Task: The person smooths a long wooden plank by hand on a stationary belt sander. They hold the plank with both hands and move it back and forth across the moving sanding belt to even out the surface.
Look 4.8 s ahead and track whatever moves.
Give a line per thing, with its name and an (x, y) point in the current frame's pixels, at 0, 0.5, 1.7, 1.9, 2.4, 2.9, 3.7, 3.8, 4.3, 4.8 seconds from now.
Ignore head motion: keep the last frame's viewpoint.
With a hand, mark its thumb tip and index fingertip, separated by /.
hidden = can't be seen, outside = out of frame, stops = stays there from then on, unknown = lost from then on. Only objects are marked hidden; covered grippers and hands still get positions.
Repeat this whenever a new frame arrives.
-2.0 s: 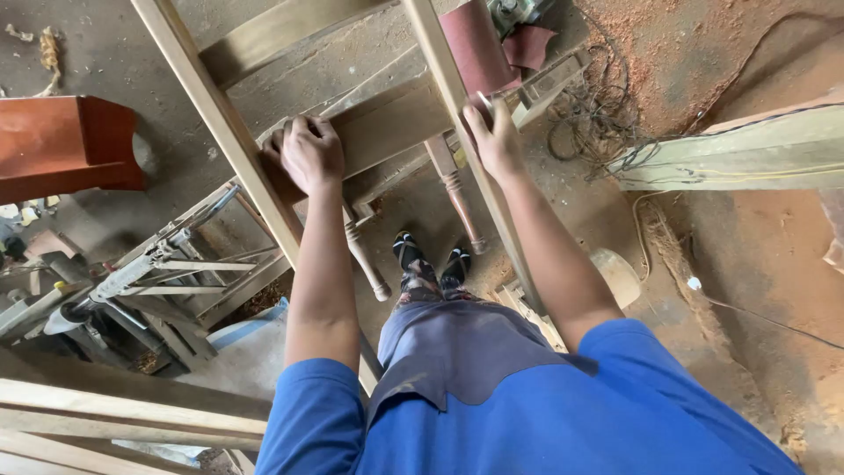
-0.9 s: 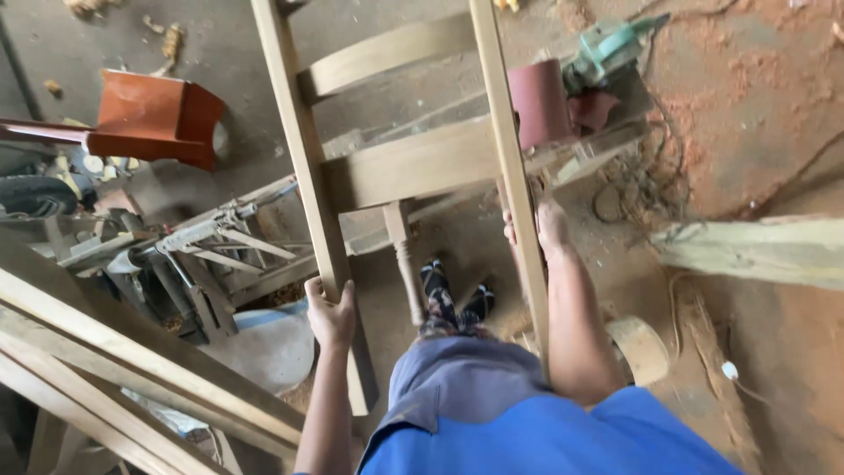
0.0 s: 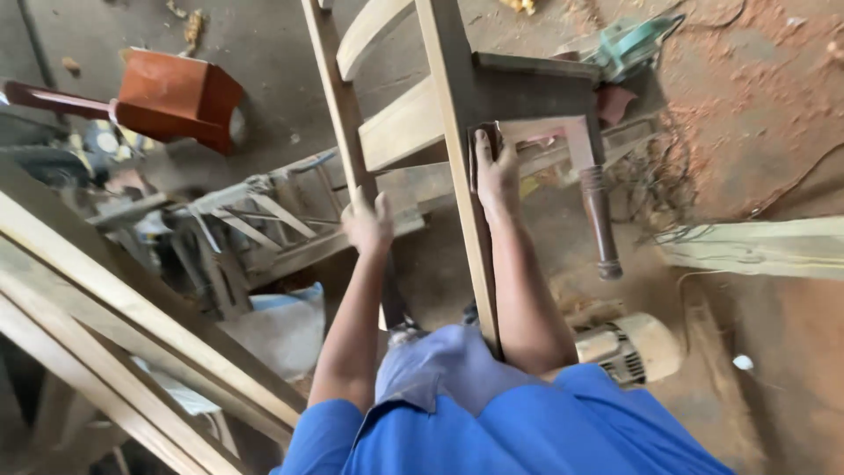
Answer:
wooden chair with slatted back: (481, 112) (446, 119) (491, 91) (466, 110) (461, 145) (456, 146) (447, 151) stops
small folded piece of red sandpaper: (484, 145) (441, 165) (442, 172) (412, 193) (419, 221) (400, 208) (376, 166) (376, 177) (390, 194) (376, 148)
left hand: (382, 196)/(358, 187) (421, 141)/(413, 127) (435, 139)/(418, 122) (403, 162)/(389, 145) (407, 192)/(393, 176) (356, 122)/(347, 129) (349, 62)/(343, 84) stops
right hand: (482, 130)/(486, 148) (434, 154)/(446, 155) (606, 122)/(620, 112) (572, 130)/(598, 119) (454, 187)/(457, 173) (386, 239)/(391, 211) (373, 191)/(365, 170) (373, 205)/(364, 179) (386, 219)/(378, 200) (365, 174)/(361, 151)

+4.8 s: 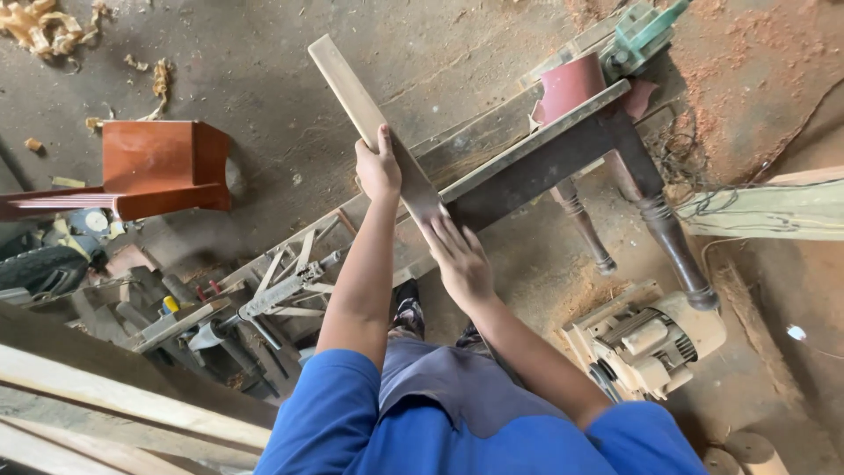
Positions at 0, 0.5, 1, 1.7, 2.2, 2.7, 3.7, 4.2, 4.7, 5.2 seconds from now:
small folded piece of red sandpaper: (437, 219) (423, 202) (445, 241) (440, 237) (471, 296) (447, 241) (453, 266) (482, 321) (434, 219) (446, 263)
left hand: (383, 126)/(374, 142) (383, 124)/(374, 142) (384, 121)/(376, 140) (381, 121)/(376, 139) (415, 127)/(379, 101) (409, 132)/(376, 104) (409, 128)/(373, 102) (411, 166)/(382, 146) (443, 290)/(452, 291) (441, 297)/(460, 299)
right hand: (429, 247)/(422, 226) (416, 228)/(409, 208) (436, 267)/(432, 246) (429, 268)/(426, 243) (472, 325)/(462, 304) (457, 264)/(435, 245) (462, 286)/(444, 271) (473, 365)/(474, 330) (438, 247)/(427, 228) (444, 291)/(434, 270)

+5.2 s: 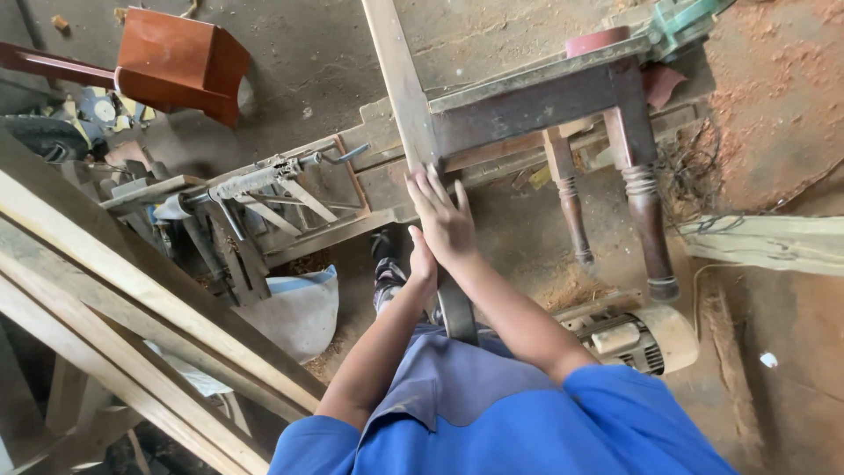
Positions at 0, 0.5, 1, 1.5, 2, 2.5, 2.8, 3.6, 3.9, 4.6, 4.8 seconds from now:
small folded piece of red sandpaper: (422, 178) (436, 196) (451, 265) (437, 212) (421, 152) (442, 214) (432, 170) (443, 243) (433, 168) (437, 168) (431, 239)
left hand: (413, 223)/(434, 237) (423, 206)/(425, 219) (427, 108)/(429, 78) (429, 102)/(427, 83) stops
right hand: (414, 209)/(408, 180) (429, 227)/(423, 199) (437, 293)/(439, 269) (422, 236)/(419, 210) (405, 180)/(406, 153) (426, 238)/(427, 213) (417, 203)/(418, 178) (429, 276)/(430, 249) (415, 193)/(421, 171) (425, 196)/(427, 173) (417, 270)/(417, 243)

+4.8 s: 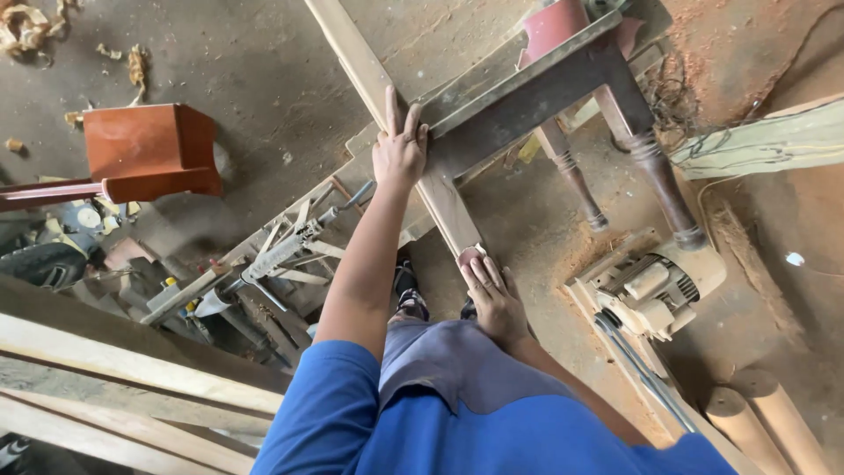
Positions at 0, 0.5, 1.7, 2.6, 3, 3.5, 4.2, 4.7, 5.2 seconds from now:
small folded piece of red sandpaper: (472, 259) (453, 212) (440, 191) (429, 169) (472, 263) (495, 283) (544, 337) (562, 321) (445, 142)
left hand: (427, 128)/(421, 107) (426, 127)/(421, 107) (423, 128)/(421, 109) (425, 126)/(421, 106) (422, 125)/(417, 108) (454, 190)/(431, 154) (441, 183)/(462, 159) (377, 113)/(340, 125) (417, 122)/(389, 82)
right hand: (468, 291)/(461, 267) (446, 242)/(440, 219) (433, 219)/(428, 198) (416, 204)/(411, 175) (467, 292)/(458, 268) (508, 302)/(494, 283) (552, 331)/(546, 323) (564, 318)/(564, 304) (435, 187)/(432, 160)

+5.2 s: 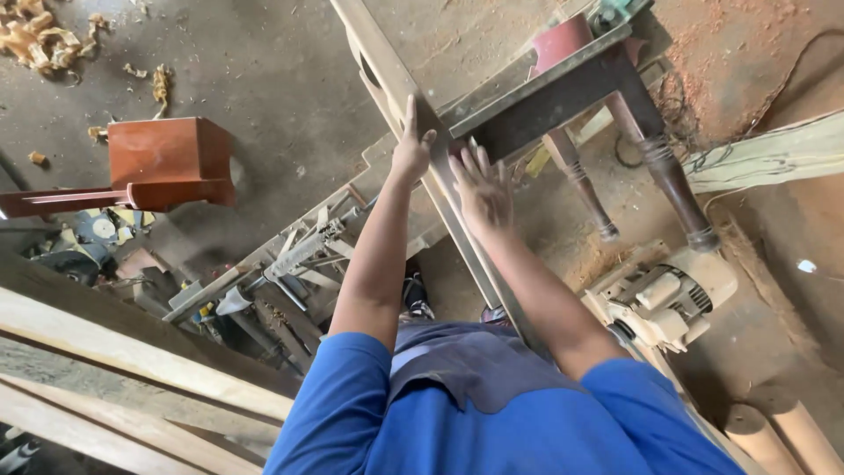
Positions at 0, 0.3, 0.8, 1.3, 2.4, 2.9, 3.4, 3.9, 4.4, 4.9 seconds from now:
small folded piece of red sandpaper: (464, 150) (486, 244) (469, 195) (434, 132) (442, 159) (449, 146) (458, 170) (448, 147) (438, 136) (424, 138)
left hand: (437, 132)/(412, 95) (440, 138)/(414, 100) (429, 137)/(411, 106) (415, 120)/(412, 102) (414, 116)/(385, 123) (417, 107)/(406, 121) (415, 106)/(403, 121) (416, 109)/(403, 122) (418, 104)/(400, 123) (423, 97)/(400, 123)
right hand: (454, 193)/(452, 166) (479, 272)/(474, 248) (461, 226)/(456, 204) (425, 165)/(419, 141) (444, 173)/(441, 156) (437, 164)/(443, 137) (446, 180)/(450, 152) (434, 164)/(444, 139) (429, 154)/(436, 127) (418, 161)/(420, 133)

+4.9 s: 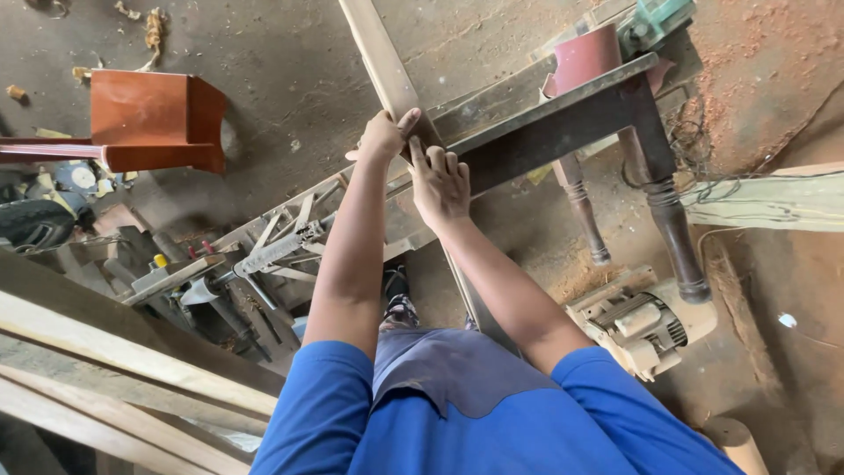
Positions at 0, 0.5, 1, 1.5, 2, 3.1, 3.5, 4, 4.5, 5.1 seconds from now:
small folded piece of red sandpaper: (419, 149) (422, 142) (429, 143) (428, 137) (427, 138) (446, 198) (438, 185) (446, 177) (443, 210) (438, 199)
right hand: (410, 173)/(417, 143) (413, 176)/(418, 139) (422, 160)/(424, 140) (416, 167)/(420, 142) (424, 171)/(426, 138) (439, 223)/(441, 190) (430, 201)/(435, 179) (433, 193)/(437, 178) (437, 220)/(436, 195) (428, 217)/(424, 192)

